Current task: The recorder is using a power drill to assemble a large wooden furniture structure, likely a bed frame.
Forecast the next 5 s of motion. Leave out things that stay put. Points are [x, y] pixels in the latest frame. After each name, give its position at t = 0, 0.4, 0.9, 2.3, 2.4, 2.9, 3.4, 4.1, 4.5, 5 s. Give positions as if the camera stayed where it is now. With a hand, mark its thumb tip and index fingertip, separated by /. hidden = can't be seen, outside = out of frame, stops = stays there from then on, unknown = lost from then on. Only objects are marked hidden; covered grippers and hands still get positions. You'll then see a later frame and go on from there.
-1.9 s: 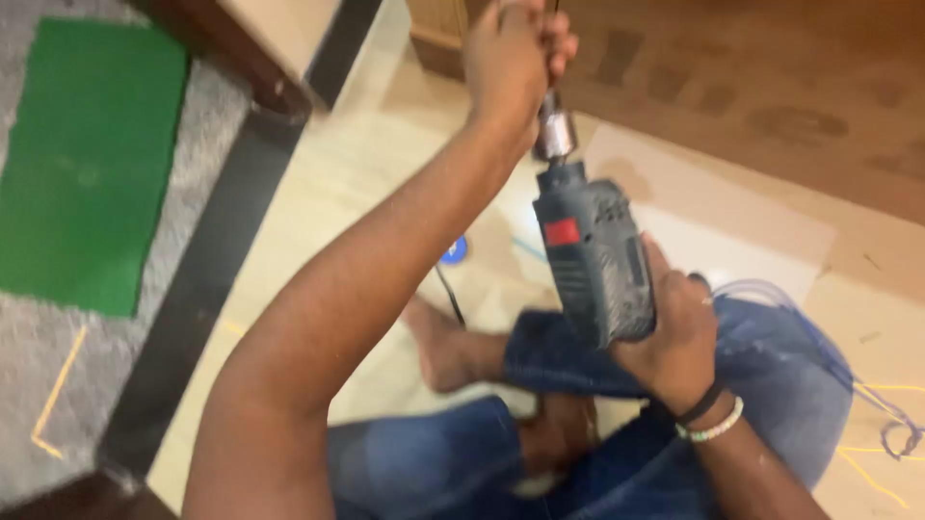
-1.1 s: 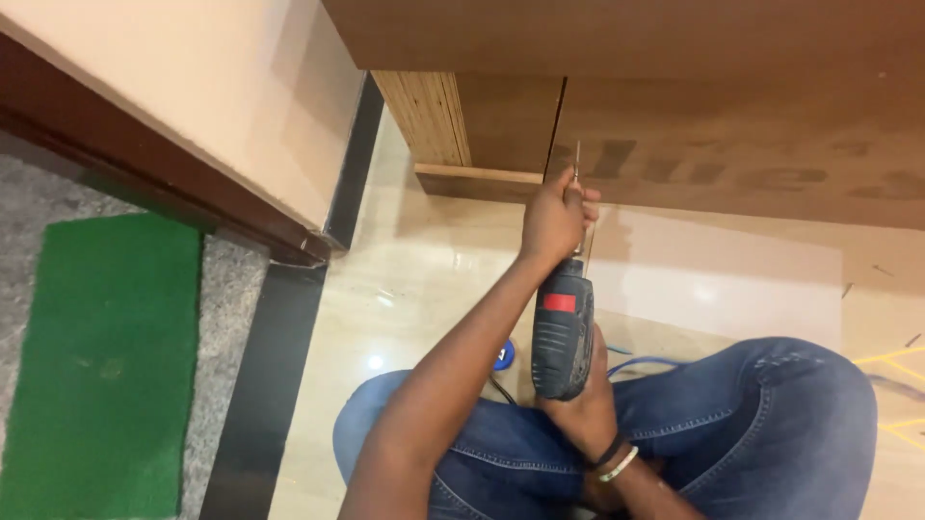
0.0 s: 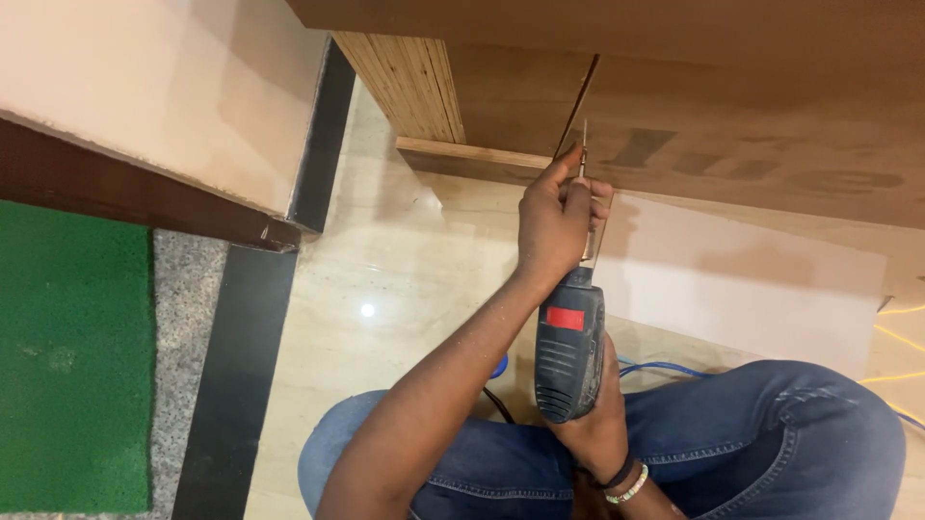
dark gray corded power drill: [569, 339] [567, 339] [569, 339] [565, 325] [566, 323] [569, 328] [566, 326] [565, 322] [564, 318] [563, 313]
left hand: [580, 183]/[581, 142] [579, 183]/[579, 144] [578, 182]/[580, 142] [597, 360]/[574, 332] [597, 356]/[575, 331] [599, 362]/[570, 324] [596, 358]/[571, 326] [594, 355]/[573, 322] [591, 348]/[576, 320] [586, 344]/[578, 319]
right hand: [539, 390]/[596, 322] [539, 391]/[596, 323] [541, 392]/[595, 323] [523, 410]/[605, 333] [527, 405]/[605, 330] [521, 404]/[598, 326] [519, 403]/[601, 330] [524, 400]/[604, 328] [530, 399]/[610, 324] [531, 390]/[610, 318]

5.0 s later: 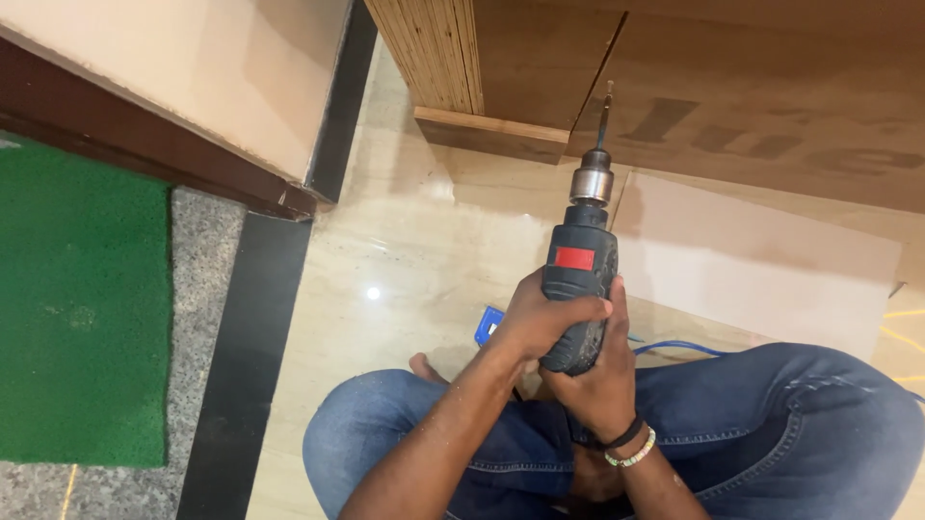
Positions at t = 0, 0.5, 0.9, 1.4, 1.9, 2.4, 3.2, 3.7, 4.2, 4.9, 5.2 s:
dark gray corded power drill: [580, 276] [581, 273] [583, 273] [583, 267] stops
left hand: [603, 307]/[595, 283] [602, 305]/[597, 283] [606, 301]/[601, 277] [603, 300]/[598, 277] [603, 292]/[597, 274] [606, 295]/[600, 277] [609, 287]/[604, 268] [610, 290]/[607, 262] [608, 293]/[606, 272] [593, 282]/[601, 266] [592, 279]/[603, 264]
right hand: [543, 353]/[628, 283] [547, 351]/[628, 278] [550, 355]/[631, 278] [552, 350]/[631, 272] [553, 350]/[630, 264] [556, 351]/[634, 265] [563, 348]/[638, 283] [561, 341]/[629, 285] [566, 350]/[634, 282] [577, 347]/[627, 272] [579, 349]/[625, 272]

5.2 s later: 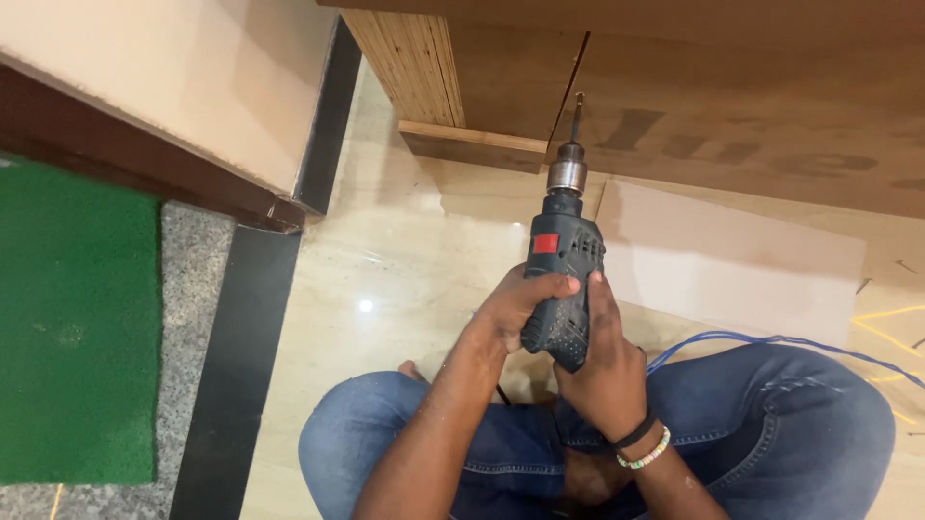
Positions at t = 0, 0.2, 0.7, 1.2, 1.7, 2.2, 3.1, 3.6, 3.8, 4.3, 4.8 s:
left hand: [571, 282]/[582, 267] [569, 284]/[584, 268] [585, 280]/[587, 271] [588, 301]/[560, 259] [593, 292]/[570, 249] [595, 286]/[568, 237] [593, 282]/[568, 238] [592, 282]/[569, 236] [592, 281]/[568, 241] [593, 276]/[568, 240] [592, 322]/[538, 240]
right hand: [561, 354]/[603, 275] [562, 356]/[604, 275] [557, 360]/[614, 274] [530, 356]/[600, 259] [531, 349]/[595, 259] [525, 340]/[585, 270] [520, 338]/[584, 267] [527, 335]/[598, 271] [531, 337]/[600, 282] [533, 335]/[597, 280] [520, 341]/[603, 274]

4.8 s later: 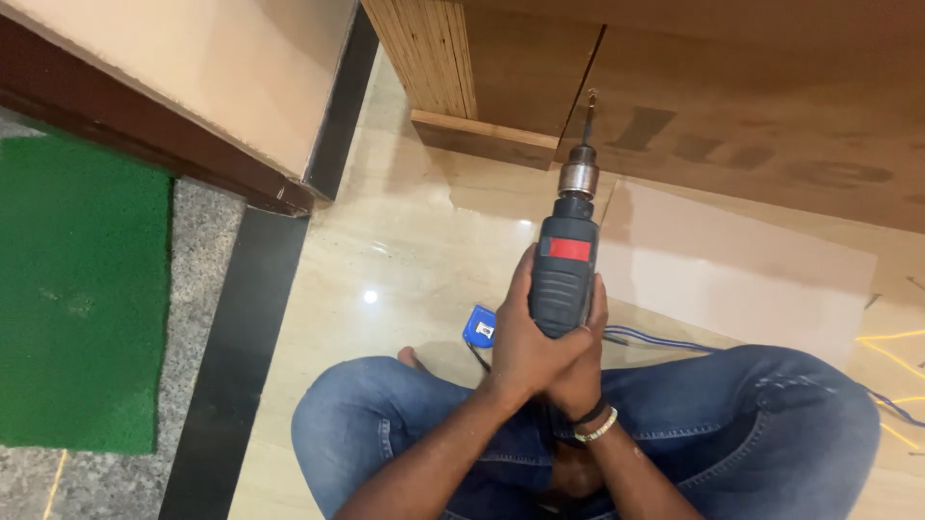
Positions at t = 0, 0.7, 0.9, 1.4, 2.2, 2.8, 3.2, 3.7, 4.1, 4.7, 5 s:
dark gray corded power drill: [565, 264] [563, 287] [573, 304] [562, 302] [596, 336] [564, 321] [571, 318] [559, 309] [553, 312] stops
metal screw: [872, 300] [872, 300] [872, 300] [872, 300] hidden hidden [660, 181] [594, 124] [590, 130] [577, 149] [572, 151]
left hand: [588, 328]/[539, 243] [595, 301]/[579, 254] [603, 309]/[583, 272] [573, 310]/[569, 267] [614, 341]/[598, 301] [594, 328]/[567, 290] [595, 328]/[565, 278] [580, 315]/[549, 279] [574, 318]/[547, 282] [574, 321]/[544, 290] [581, 317]/[540, 288]
right hand: [515, 343]/[603, 280] [537, 370]/[617, 281] [542, 390]/[625, 302] outside outside [902, 323]/[894, 325] [692, 164]/[683, 162] [584, 141]/[579, 145] [579, 146]/[577, 156] [569, 161]/[568, 175] [568, 167]/[564, 175]

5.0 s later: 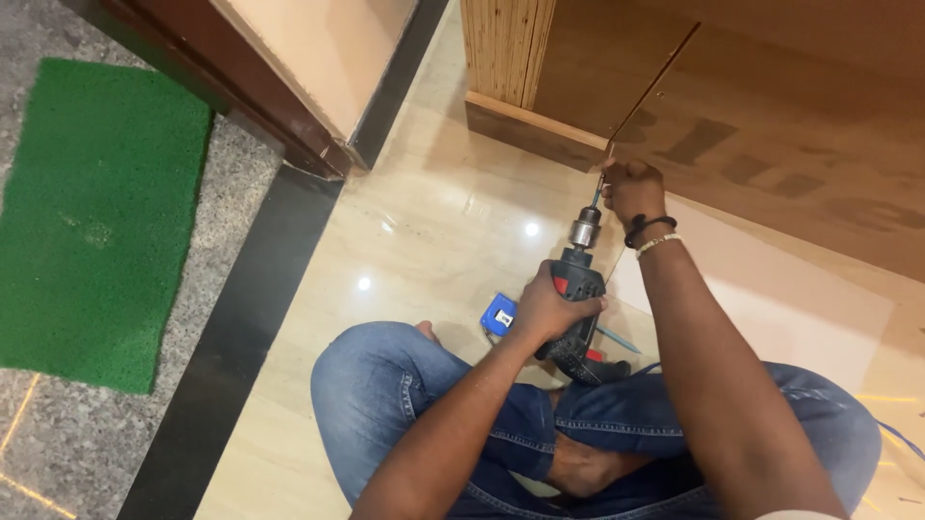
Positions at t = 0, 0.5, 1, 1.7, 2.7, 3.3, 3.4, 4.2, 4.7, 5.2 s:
dark gray corded power drill: [574, 298] [574, 292] [575, 300] [594, 302] [587, 282] stops
metal screw: [611, 152] [610, 148] [616, 145] [633, 135] stops
left hand: [604, 303]/[564, 274] [604, 298]/[565, 269] [611, 304]/[581, 277] [613, 282]/[599, 267] [606, 271]/[595, 257] [605, 266]/[595, 256] [606, 267]/[595, 256] [605, 266]/[593, 257] [605, 264]/[594, 255] [609, 260]/[595, 255]
right hand: [609, 164]/[604, 171] [610, 241]/[624, 218] [554, 374]/[618, 302] [580, 387]/[642, 301] [578, 364]/[633, 271] stops

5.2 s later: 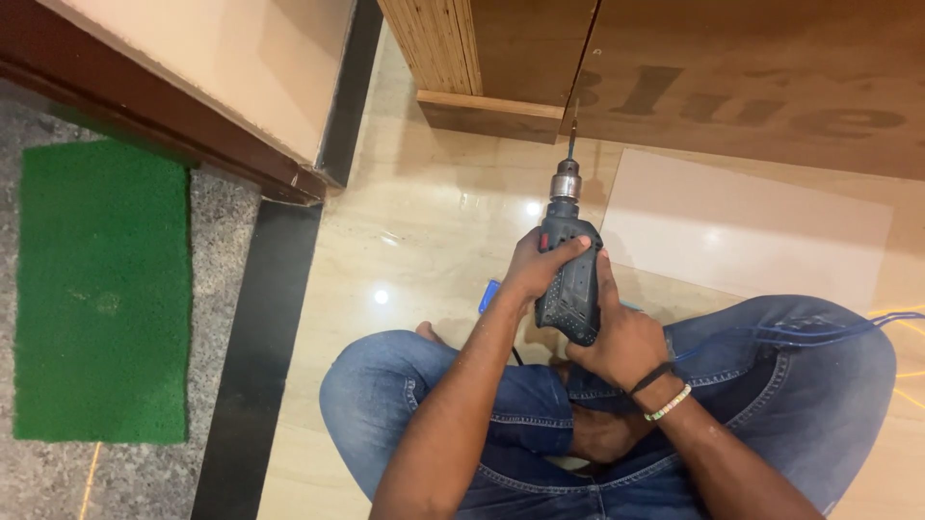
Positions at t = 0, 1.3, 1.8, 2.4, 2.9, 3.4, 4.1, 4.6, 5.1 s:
dark gray corded power drill: [568, 266] [565, 256] [563, 257] [563, 255] [562, 254] [563, 248] stops
left hand: [586, 241]/[575, 237] [586, 279]/[554, 269] [584, 277]/[553, 269] [583, 276]/[553, 266] [580, 272]/[556, 268] [583, 267]/[557, 263] [584, 265]/[557, 261] [582, 261]/[555, 257] [582, 258]/[556, 254]
right hand: [573, 347]/[613, 249] [564, 344]/[603, 255] [565, 346]/[601, 254] [570, 346]/[601, 252] [571, 342]/[598, 248] [576, 336]/[600, 243] [578, 334]/[601, 249] stops

